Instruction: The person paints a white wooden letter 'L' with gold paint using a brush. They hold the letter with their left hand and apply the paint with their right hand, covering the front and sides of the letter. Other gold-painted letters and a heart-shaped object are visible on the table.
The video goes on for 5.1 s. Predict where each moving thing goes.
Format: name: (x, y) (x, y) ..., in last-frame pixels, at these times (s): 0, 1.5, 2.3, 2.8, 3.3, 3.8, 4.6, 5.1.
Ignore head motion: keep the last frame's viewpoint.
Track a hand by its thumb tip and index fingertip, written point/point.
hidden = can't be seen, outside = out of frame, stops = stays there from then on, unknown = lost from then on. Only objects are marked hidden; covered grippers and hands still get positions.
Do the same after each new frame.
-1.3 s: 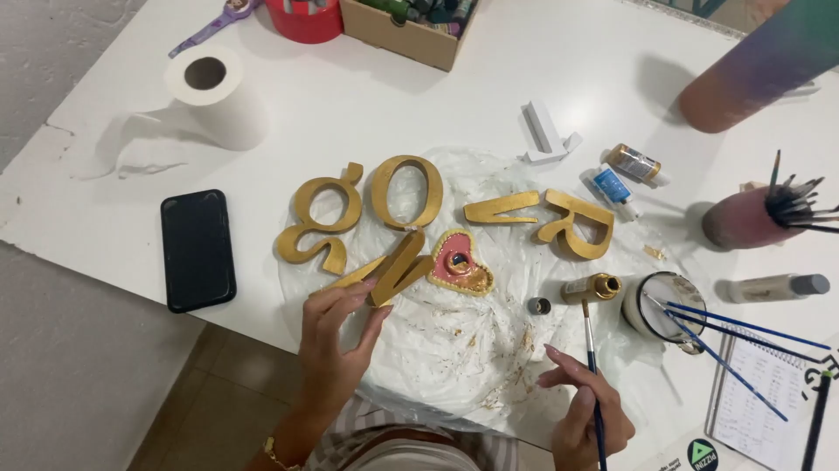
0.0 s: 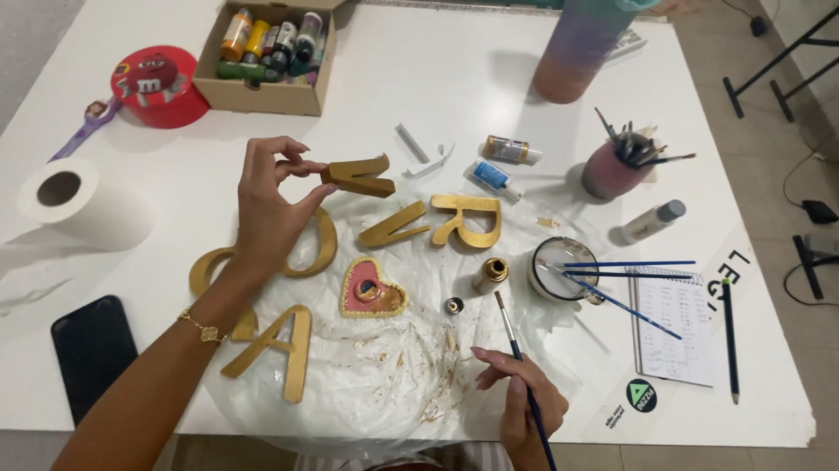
thick gold letter V: (357, 175) (360, 198) stops
gold letter R: (467, 221) (467, 221) (467, 221) (467, 221) (467, 221) (471, 196) (445, 212) (471, 212)
dark blue paintbrush: (522, 370) (517, 363) (575, 328) (505, 363) (529, 380) (530, 386) stops
left hand: (334, 185)/(303, 155) (387, 416)/(393, 396) (363, 396)/(367, 387) (352, 371)/(379, 340) (448, 247)/(426, 239) (431, 226)/(421, 209) (432, 262)/(402, 248) (464, 241)/(447, 215)
right hand: (517, 376)/(495, 362) (538, 382)/(527, 370) (590, 335)/(566, 351) (536, 395)/(524, 385) (556, 402)/(543, 398) (562, 408)/(546, 403) (553, 411)/(537, 402) (555, 411)/(540, 403)

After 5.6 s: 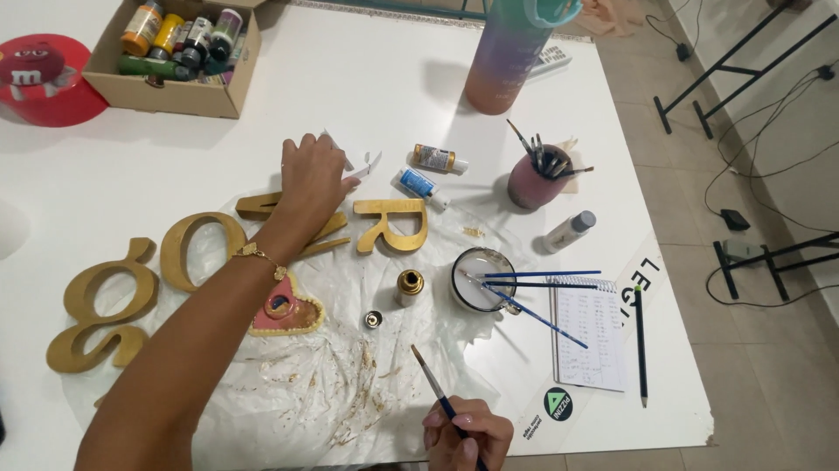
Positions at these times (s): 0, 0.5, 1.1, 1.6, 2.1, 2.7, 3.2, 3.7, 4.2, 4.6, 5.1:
white wooden letter L: (349, 160) (342, 158) (327, 221) (318, 405) (298, 422) stops
dark blue paintbrush: (447, 407) (448, 412) (497, 428) (536, 354) (546, 284) (530, 271) (522, 370) (498, 378) (502, 369) (521, 368) (557, 405)
left hand: (357, 181)/(344, 171) (349, 176)/(330, 169) (302, 277)/(311, 253) (288, 450)/(301, 432) (400, 319)/(392, 262) (401, 309)/(411, 270) (383, 300)/(408, 277) (387, 292)/(404, 274) (406, 319)/(412, 277) (411, 313)/(409, 274) (343, 356)/(343, 312)
right hand: (472, 436)/(460, 423) (464, 436)/(455, 420) (490, 427)/(498, 422) (533, 343)/(524, 336) (538, 272)/(524, 275) (515, 262)/(506, 260) (511, 358)/(502, 350) (483, 360)/(473, 356) (491, 361)/(484, 349) (528, 375)/(522, 361) (574, 427)/(573, 417)

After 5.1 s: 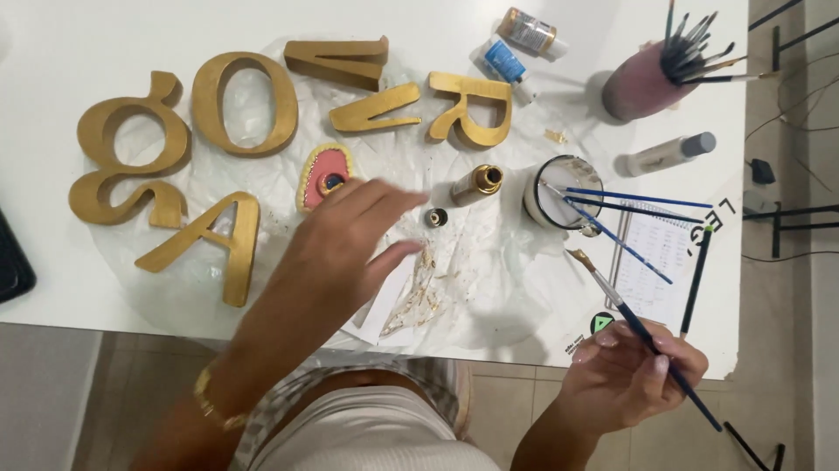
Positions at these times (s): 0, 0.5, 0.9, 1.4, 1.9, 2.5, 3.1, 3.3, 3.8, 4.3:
white wooden letter L: (384, 301) (386, 306) (379, 332) (376, 328) (372, 332) (376, 319) stops
dark blue paintbrush: (642, 334) (549, 328) (491, 343) (481, 327) (510, 336) (526, 338) (504, 355) (502, 364) stops
left hand: (421, 253)/(428, 203) (354, 341)/(359, 331) (351, 354)/(352, 351) (356, 361)/(356, 350) (353, 355)/(354, 351) (359, 348)/(360, 337) stops
right hand: (661, 357)/(658, 347) (580, 346)/(563, 334) (518, 344)/(508, 347) (503, 331)/(492, 328) (525, 346)/(516, 342) (529, 341)/(525, 336) (502, 353)/(498, 350) (506, 363)/(499, 361) (499, 366)/(493, 367) (499, 362)/(492, 362)

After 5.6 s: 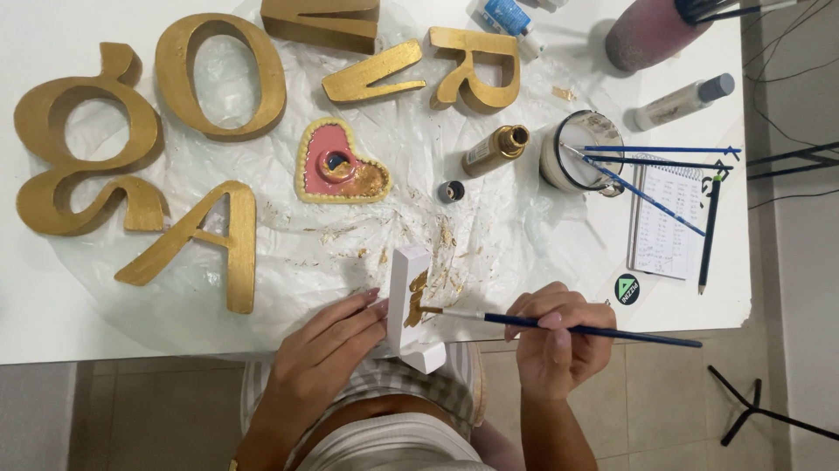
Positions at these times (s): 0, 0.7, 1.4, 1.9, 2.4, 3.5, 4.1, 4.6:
dark blue paintbrush: (557, 326) (594, 307) (605, 318) (620, 276) (626, 250) (627, 245) (592, 304) (580, 330)
left hand: (381, 339)/(390, 323) (389, 330)/(389, 322) stops
right hand: (560, 325)/(551, 322) (545, 303)/(523, 306) (557, 308)/(547, 303) (576, 270)/(572, 263) (578, 249)/(573, 248) (586, 253)/(564, 250) (546, 299)/(534, 298) (534, 324)/(517, 322)

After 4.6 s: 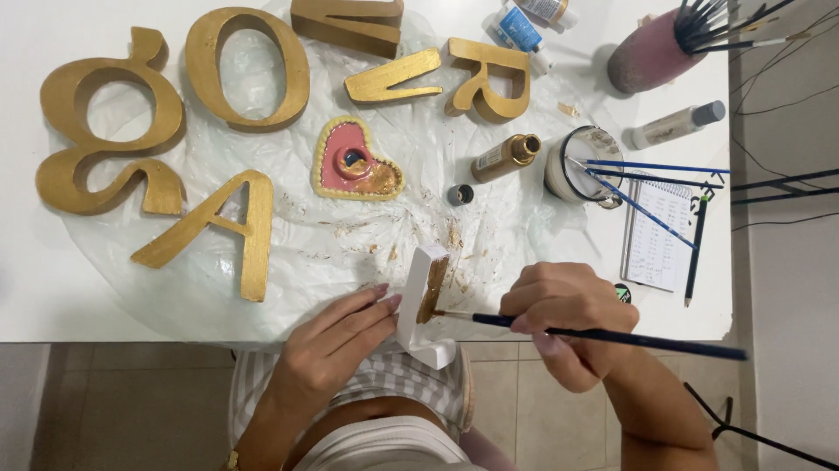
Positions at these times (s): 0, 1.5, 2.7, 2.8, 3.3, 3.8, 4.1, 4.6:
dark blue paintbrush: (583, 332) (574, 357) (601, 338) (581, 349) (617, 348) (612, 338) (619, 332) (627, 316)
right hand: (539, 326)/(523, 323) (530, 348)/(513, 350) (556, 330)/(545, 329) (539, 338)/(527, 337) (570, 328)/(553, 325) (558, 317)/(543, 315) (562, 313)/(546, 312) (574, 301)/(570, 301)

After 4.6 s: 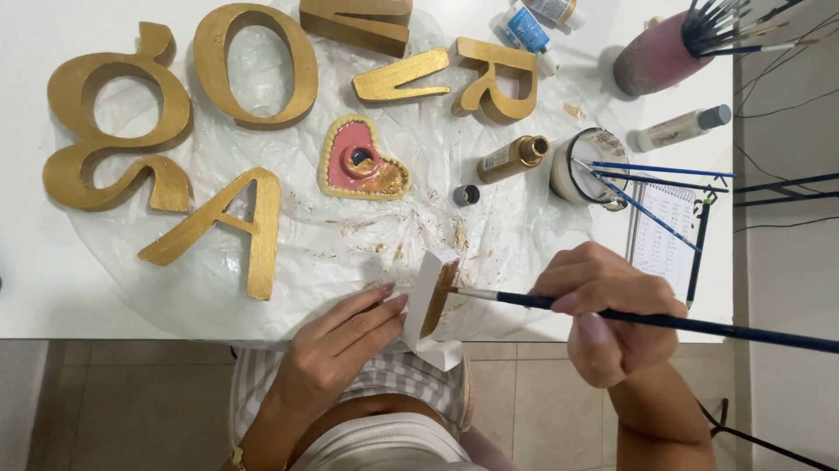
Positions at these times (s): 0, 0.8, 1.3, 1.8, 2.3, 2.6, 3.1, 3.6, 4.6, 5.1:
white wooden letter L: (433, 305) (431, 307) (428, 304) (427, 307) (421, 307) (418, 306) (416, 307) (416, 306) (412, 307) (432, 321)
dark blue paintbrush: (636, 318) (619, 278) (604, 286) (618, 287) (603, 302) (603, 305) (603, 316) (590, 340) (573, 377) (557, 318)
right hand: (583, 303)/(578, 302) (615, 273)/(600, 271) (596, 279)/(581, 279) (619, 279)/(602, 278) (593, 297)/(580, 291) (592, 302)/(580, 294) (601, 314)/(589, 306) (577, 332)/(571, 330) (554, 370)/(535, 354) (557, 310)/(546, 318)

